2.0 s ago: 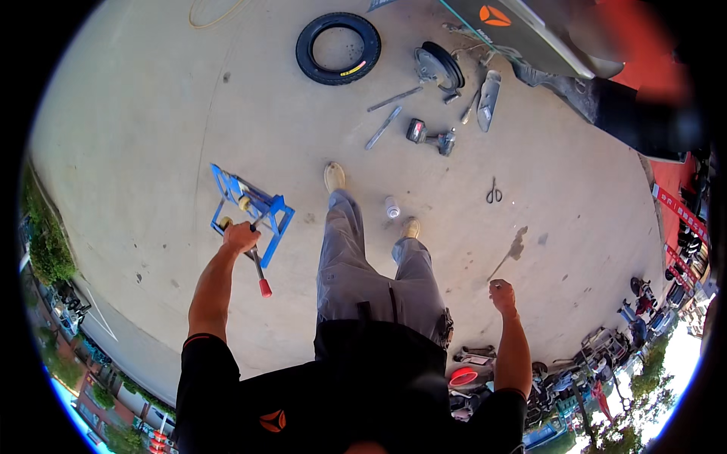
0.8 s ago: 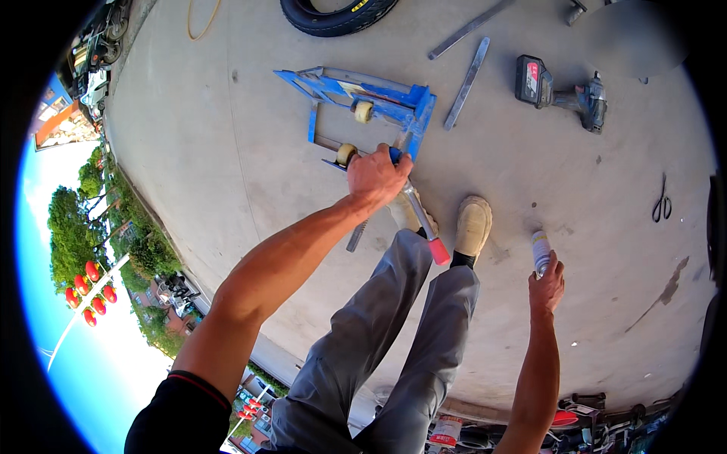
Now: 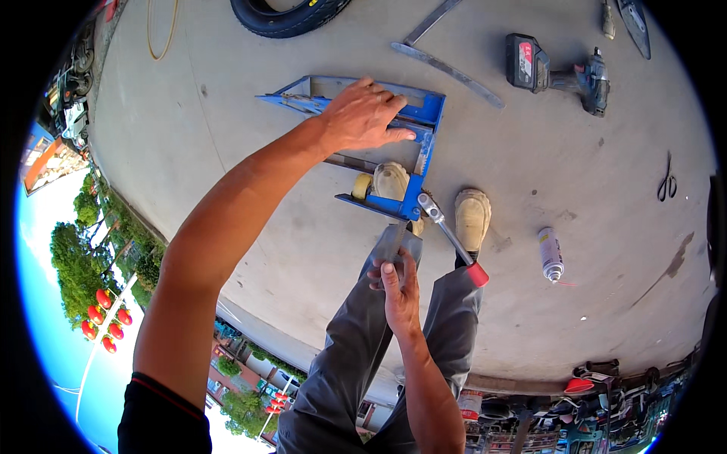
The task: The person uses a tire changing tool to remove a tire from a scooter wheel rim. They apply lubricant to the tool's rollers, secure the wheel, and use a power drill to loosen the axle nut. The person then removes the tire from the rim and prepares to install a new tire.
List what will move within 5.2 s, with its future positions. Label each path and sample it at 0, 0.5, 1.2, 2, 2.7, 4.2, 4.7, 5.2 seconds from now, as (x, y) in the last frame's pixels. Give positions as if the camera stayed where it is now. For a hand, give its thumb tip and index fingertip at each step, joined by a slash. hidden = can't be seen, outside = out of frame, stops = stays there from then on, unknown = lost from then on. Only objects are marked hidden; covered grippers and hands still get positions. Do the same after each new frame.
lubricant spray can: (550, 253) (550, 253) (550, 253) (550, 253) (528, 227) (434, 191) stops
left hand: (408, 138)/(398, 100) (414, 137)/(390, 110) (417, 137)/(394, 112) (402, 126)/(387, 96) (374, 77)/(354, 82) (367, 82)/(360, 90) stops
right hand: (390, 262)/(396, 247) (403, 234)/(381, 254) (403, 234)/(386, 256) (492, 279)/(494, 279) (523, 239)/(556, 215) (432, 197)/(446, 142) (433, 201)/(448, 145) (435, 197)/(455, 142)

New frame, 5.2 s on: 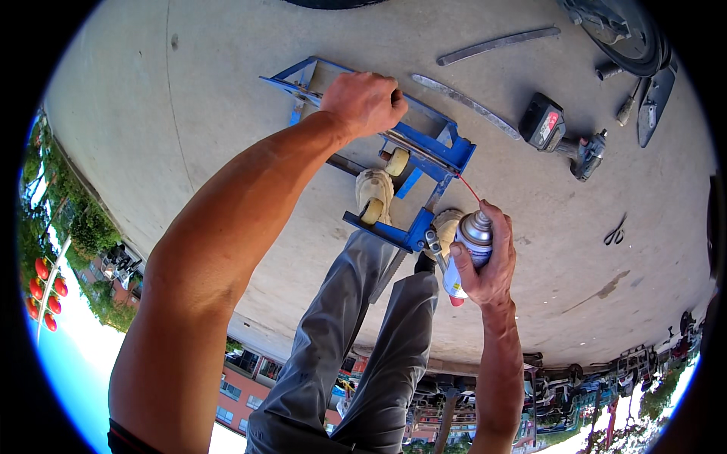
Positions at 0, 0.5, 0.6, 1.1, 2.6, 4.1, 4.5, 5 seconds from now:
blue tire changing tool: (387, 153) (386, 154) (385, 154) (386, 151) (389, 149) (390, 170) (385, 164) (384, 166)
lubricant spray can: (469, 251) (490, 263) (507, 255) (511, 226) stops
left hand: (395, 96)/(381, 99) (394, 96)/(380, 100) (392, 96)/(379, 100) (395, 92)/(382, 94) (394, 97)/(373, 98) (426, 170)/(449, 130) (405, 155)/(417, 126) (403, 148)/(414, 130)
right hand: (454, 245)/(485, 204) (481, 259)/(522, 228) (502, 254)/(542, 234) (505, 240)/(532, 235) (386, 262)/(367, 275) (445, 263)/(456, 250) (428, 255)/(433, 248) (411, 274)/(427, 254)

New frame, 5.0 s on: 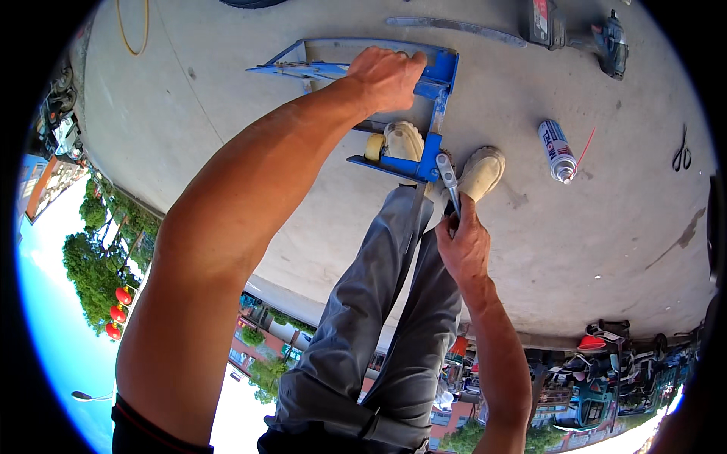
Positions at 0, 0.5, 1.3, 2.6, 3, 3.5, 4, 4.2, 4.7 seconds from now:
blue tire changing tool: (384, 108) (383, 105) (385, 103) (389, 101) (388, 100) (388, 107) (327, 96) (292, 106) (289, 101)
lubricant spray can: (557, 151) (557, 151) (557, 151) (559, 153) (580, 164) (598, 209) (601, 215) (601, 215) hidden
left hand: (399, 87)/(405, 67) (396, 83)/(403, 65) (395, 86)/(404, 65) (398, 92)/(407, 69) (397, 91)/(405, 65) (394, 89)/(403, 65) (296, 82)/(295, 57) (271, 88)/(272, 65) (270, 102)/(276, 78)
right hand: (447, 219)/(461, 193) (477, 194)/(477, 180) (438, 240)/(445, 227) (549, 170)/(587, 160) (570, 178)/(594, 177) (592, 219)/(605, 227) (564, 272)/(571, 261) (569, 252)/(575, 240) (581, 53)/(576, 63)

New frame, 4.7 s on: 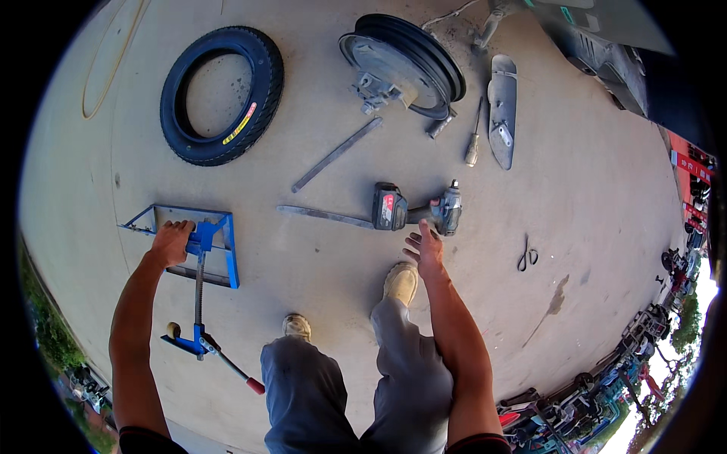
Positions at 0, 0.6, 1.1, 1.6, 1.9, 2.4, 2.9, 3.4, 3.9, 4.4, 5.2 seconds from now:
cordless impact driver: (418, 211) (458, 197) (506, 225) (497, 241) (497, 241) (497, 241) (497, 241) (497, 241) (497, 241) (497, 241) hidden
flat metal tire lever: (336, 153) (336, 153) (336, 153) (334, 156) (346, 185) (339, 216) (455, 191) (469, 198) stops
flat metal tire lever: (326, 215) (326, 215) (326, 215) (326, 215) (326, 215) (338, 221) (448, 199) (468, 202) stops
black tire with yellow label: (222, 95) (222, 95) (222, 95) (222, 95) (222, 95) (222, 95) (222, 95) (222, 95) (215, 94) (190, 81) (158, 81)
left hand: (179, 249)/(187, 230) (181, 242)/(184, 224) (185, 242)/(188, 228) (182, 246)/(185, 231) (181, 245)/(183, 230) (178, 240)/(181, 224) (177, 236)/(179, 221) (183, 247)/(185, 229) (264, 123)/(240, 87) (221, 115)/(194, 84) (202, 294)/(179, 295)
right hand: (422, 221)/(421, 226) (449, 204)/(454, 218) (497, 233)/(505, 236) (355, 154)/(344, 145) (363, 191)/(359, 178) (351, 221)/(348, 210) (463, 199)/(463, 190) (489, 190)/(490, 177) (406, 56)/(421, 18) (402, 54)/(414, 17) (397, 58)/(409, 21)

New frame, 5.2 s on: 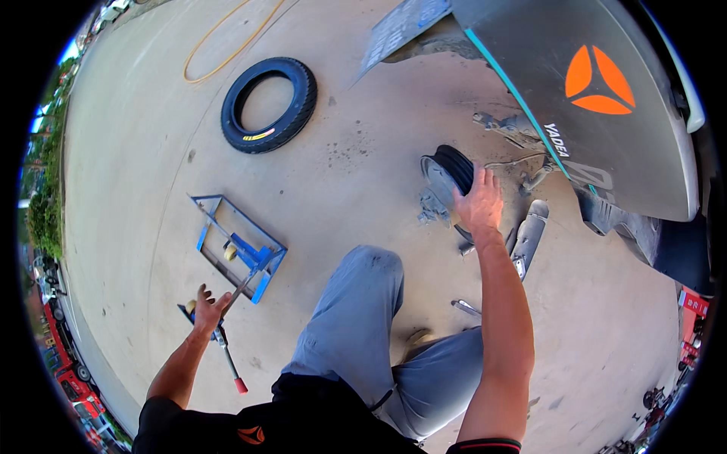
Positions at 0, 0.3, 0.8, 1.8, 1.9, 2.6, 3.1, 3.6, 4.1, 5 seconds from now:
blue tire changing tool: (236, 255) (233, 258) (238, 253) (369, 247) (369, 246) (371, 258) (368, 251) stops
scooter wheel rim with hub motor: (452, 191) (460, 193) (459, 191) (453, 189) (454, 190) (460, 203) (455, 191) (455, 191) (461, 194) (464, 190)
left hand: (228, 295)/(205, 284) (254, 294)/(240, 290) (261, 281)/(250, 288) (395, 304)/(381, 302) (394, 304)/(380, 301) (325, 297)/(300, 277) (320, 299)/(298, 284) (318, 298)/(299, 291) (325, 303)/(305, 289) (327, 302)/(306, 290)
right hand: (457, 189)/(477, 163) (463, 186)/(482, 164) (460, 181)/(480, 163) (452, 181)/(474, 166) (452, 181)/(475, 166) (418, 209)/(423, 181) (404, 205)/(403, 191) (400, 205)/(403, 191) (406, 201)/(411, 172) (410, 199)/(414, 180)

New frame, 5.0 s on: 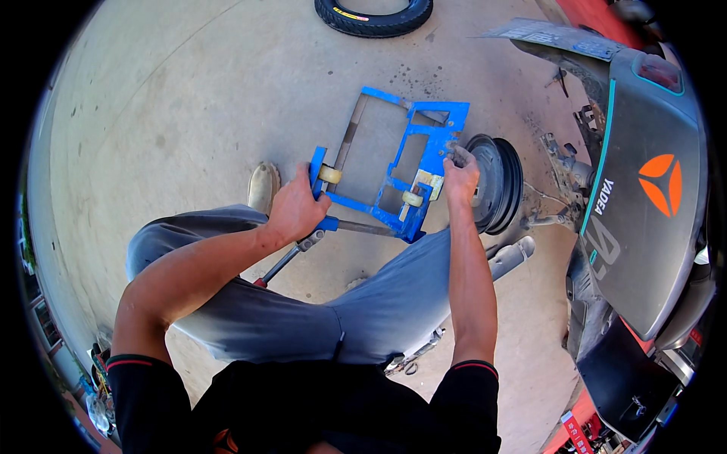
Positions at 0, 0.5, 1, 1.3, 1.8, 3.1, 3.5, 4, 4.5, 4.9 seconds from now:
blue tire changing tool: (391, 173) (390, 171) (393, 172) (395, 171) (400, 169) (429, 202) (426, 198) (440, 206) stops
scooter wheel rim with hub motor: (492, 184) (488, 182) (492, 185) (490, 188) (483, 190) (518, 215) (524, 214) (516, 196) (506, 180) (518, 187)
left hand: (322, 194)/(306, 171) (321, 192)/(305, 170) (317, 195)/(305, 170) (315, 188)/(307, 156) (313, 154)/(310, 124) (401, 183)/(404, 143) (395, 180)/(393, 145) (440, 161)/(453, 116) (453, 150)/(456, 128) (467, 146)/(473, 127)
right hand: (447, 158)/(459, 146) (444, 156)/(453, 145) (481, 159)/(495, 146) (501, 182)/(529, 178) (488, 200)/(515, 199) (552, 211)/(575, 209) (538, 187)/(556, 191) (522, 168)/(544, 177) (525, 167)/(543, 178) (541, 184)/(555, 193)

